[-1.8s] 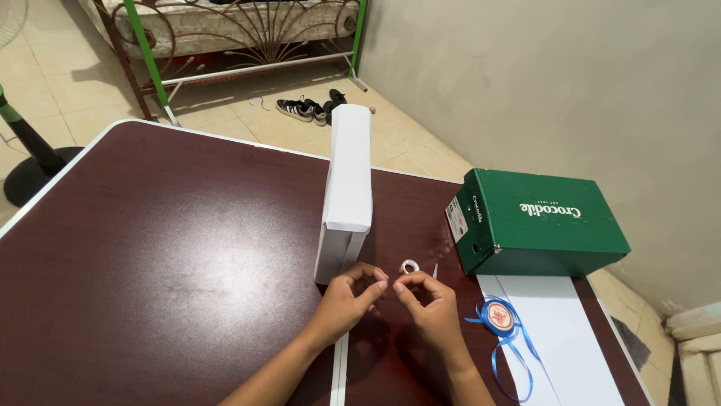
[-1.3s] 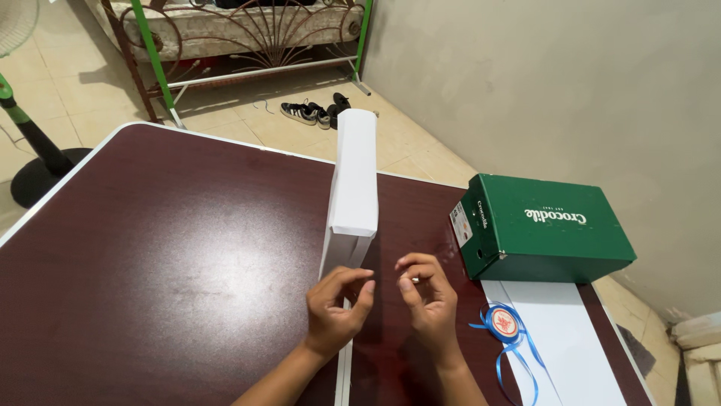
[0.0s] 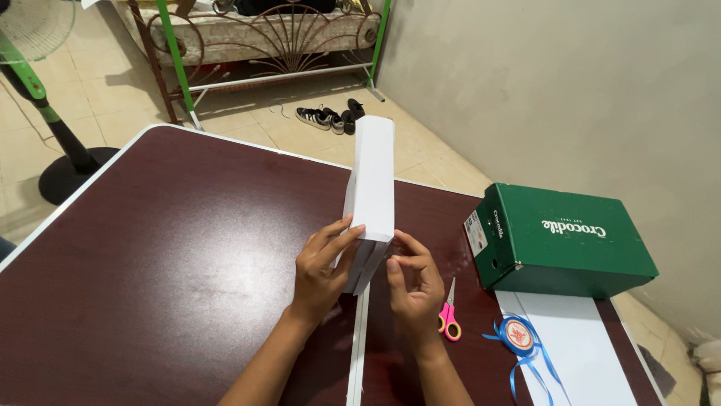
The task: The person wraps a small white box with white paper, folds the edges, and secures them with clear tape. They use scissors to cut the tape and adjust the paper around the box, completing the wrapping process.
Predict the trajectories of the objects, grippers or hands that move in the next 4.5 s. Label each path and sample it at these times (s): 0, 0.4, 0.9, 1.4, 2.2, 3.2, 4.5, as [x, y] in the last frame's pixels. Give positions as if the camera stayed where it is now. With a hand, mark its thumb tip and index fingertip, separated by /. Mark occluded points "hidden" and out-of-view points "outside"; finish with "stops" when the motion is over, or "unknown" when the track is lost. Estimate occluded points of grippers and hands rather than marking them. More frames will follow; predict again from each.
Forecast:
left hand: [358, 245]/[362, 227] [360, 249]/[364, 235] [370, 251]/[366, 237] [346, 241]/[334, 223] [351, 242]/[352, 235] [369, 239]/[356, 232] [374, 242]/[358, 232]
right hand: [389, 263]/[392, 261] [384, 263]/[392, 260] [384, 260]/[390, 258] [387, 259]/[393, 256] [391, 256]/[396, 255] [385, 250]/[390, 244] [378, 245]/[383, 239]

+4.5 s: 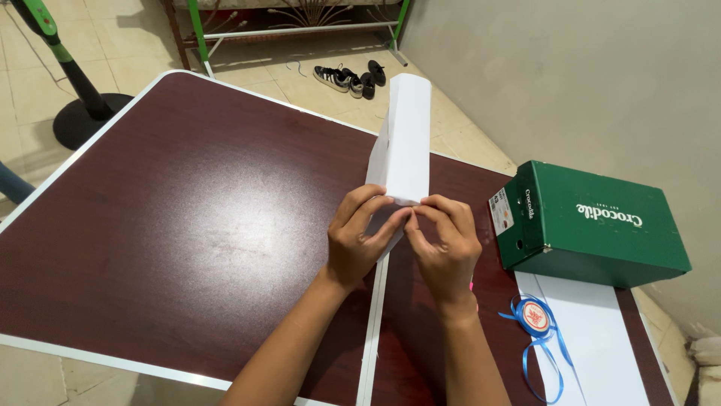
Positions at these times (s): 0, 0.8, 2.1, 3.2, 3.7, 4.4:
left hand: [405, 211]/[390, 199] [400, 208]/[388, 199] [381, 213]/[364, 192] [408, 240]/[372, 192] [405, 238]/[372, 190] [396, 239]/[397, 199]
right hand: [410, 214]/[417, 208] [413, 211]/[441, 185] [413, 213]/[433, 196] [408, 225]/[426, 202] [395, 235]/[436, 193] [448, 227]/[437, 198]

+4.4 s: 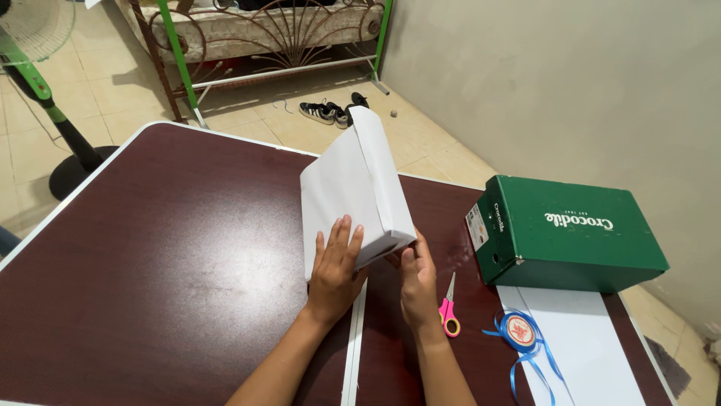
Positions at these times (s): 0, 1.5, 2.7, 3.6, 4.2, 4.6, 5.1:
box wrapped in white paper: [353, 197] [355, 207] [340, 228] [340, 219] [349, 214] [340, 213] [302, 229]
left hand: [368, 266]/[361, 228] [333, 241]/[309, 206] [274, 227]/[292, 214] [267, 214]/[277, 200] [280, 212]/[283, 212] [285, 213]/[282, 203] [282, 216]/[284, 203]
right hand: [408, 251]/[400, 223] [367, 256]/[391, 222] [411, 251]/[421, 230] [394, 260]/[429, 224] [407, 251]/[439, 225] [390, 267]/[433, 231] [359, 294]/[382, 257]

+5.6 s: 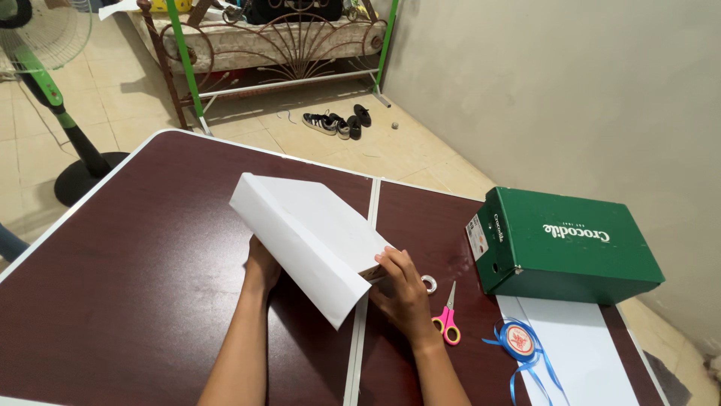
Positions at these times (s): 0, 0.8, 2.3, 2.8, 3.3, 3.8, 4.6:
box wrapped in white paper: [312, 239] [322, 232] [333, 223] stops
small roll of clear tape: [428, 284] [428, 284] [428, 284] [428, 284] [428, 284] [427, 283] [383, 281]
left hand: [278, 228]/[281, 223] [261, 214]/[268, 198] [273, 239]/[282, 232] [272, 238]/[278, 231] [280, 237]/[287, 231] [348, 280]/[353, 263] [370, 300]/[368, 271]
right hand: [370, 285]/[378, 255] [364, 275]/[351, 254] [356, 278]/[356, 252] [346, 286]/[364, 251] [387, 264]/[395, 244] [409, 286]/[426, 261] [377, 295]/[393, 265]

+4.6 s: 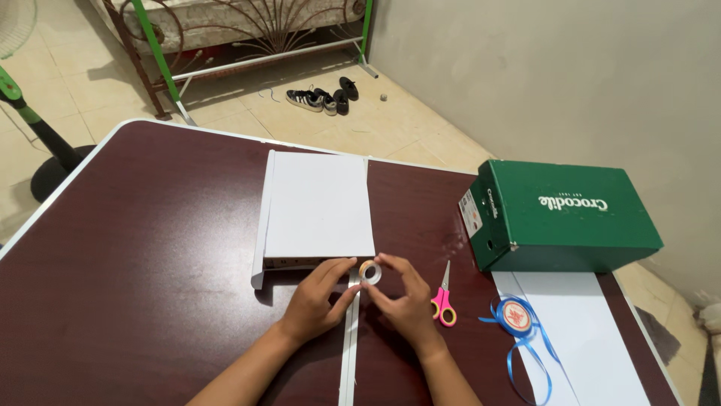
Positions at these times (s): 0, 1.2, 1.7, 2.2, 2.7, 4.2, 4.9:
left hand: [358, 290]/[353, 260] [213, 235]/[211, 210] [249, 271]/[245, 224] [248, 288]/[253, 234] [264, 279]/[260, 228] [260, 271]/[252, 237] [264, 256]/[255, 257]
right hand: [366, 284]/[381, 253] [355, 284]/[383, 237] [347, 275]/[359, 239] [346, 280]/[362, 243] [337, 280]/[349, 241] [354, 270]/[374, 233] [352, 266]/[381, 235]

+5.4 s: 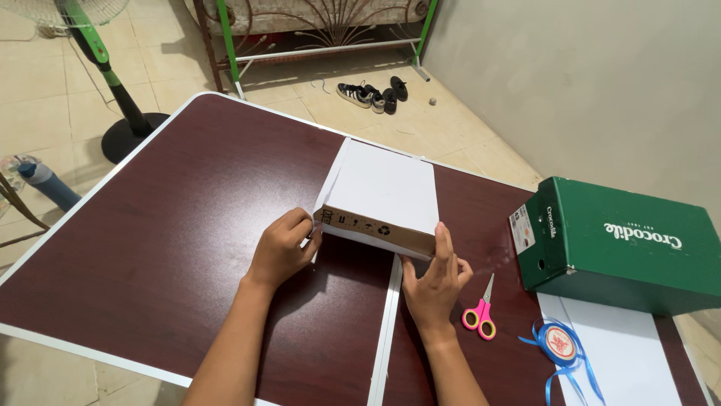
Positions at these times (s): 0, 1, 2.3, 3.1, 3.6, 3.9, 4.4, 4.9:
box wrapped in white paper: [380, 197] [392, 195] [397, 198] [396, 198] [388, 200] [386, 200] stops
left hand: [321, 227]/[313, 234] [332, 231]/[332, 225] [338, 234]/[334, 223] [339, 235]/[336, 227] [329, 236]/[320, 213] [327, 240]/[330, 208] [324, 243]/[323, 205] [325, 245]/[326, 210]
right hand: [401, 256]/[440, 229] [416, 256]/[445, 228] [420, 255]/[450, 230] [415, 255]/[445, 234] [405, 264]/[428, 245] [398, 269]/[423, 241] [329, 251]/[347, 215] [329, 233]/[330, 227]

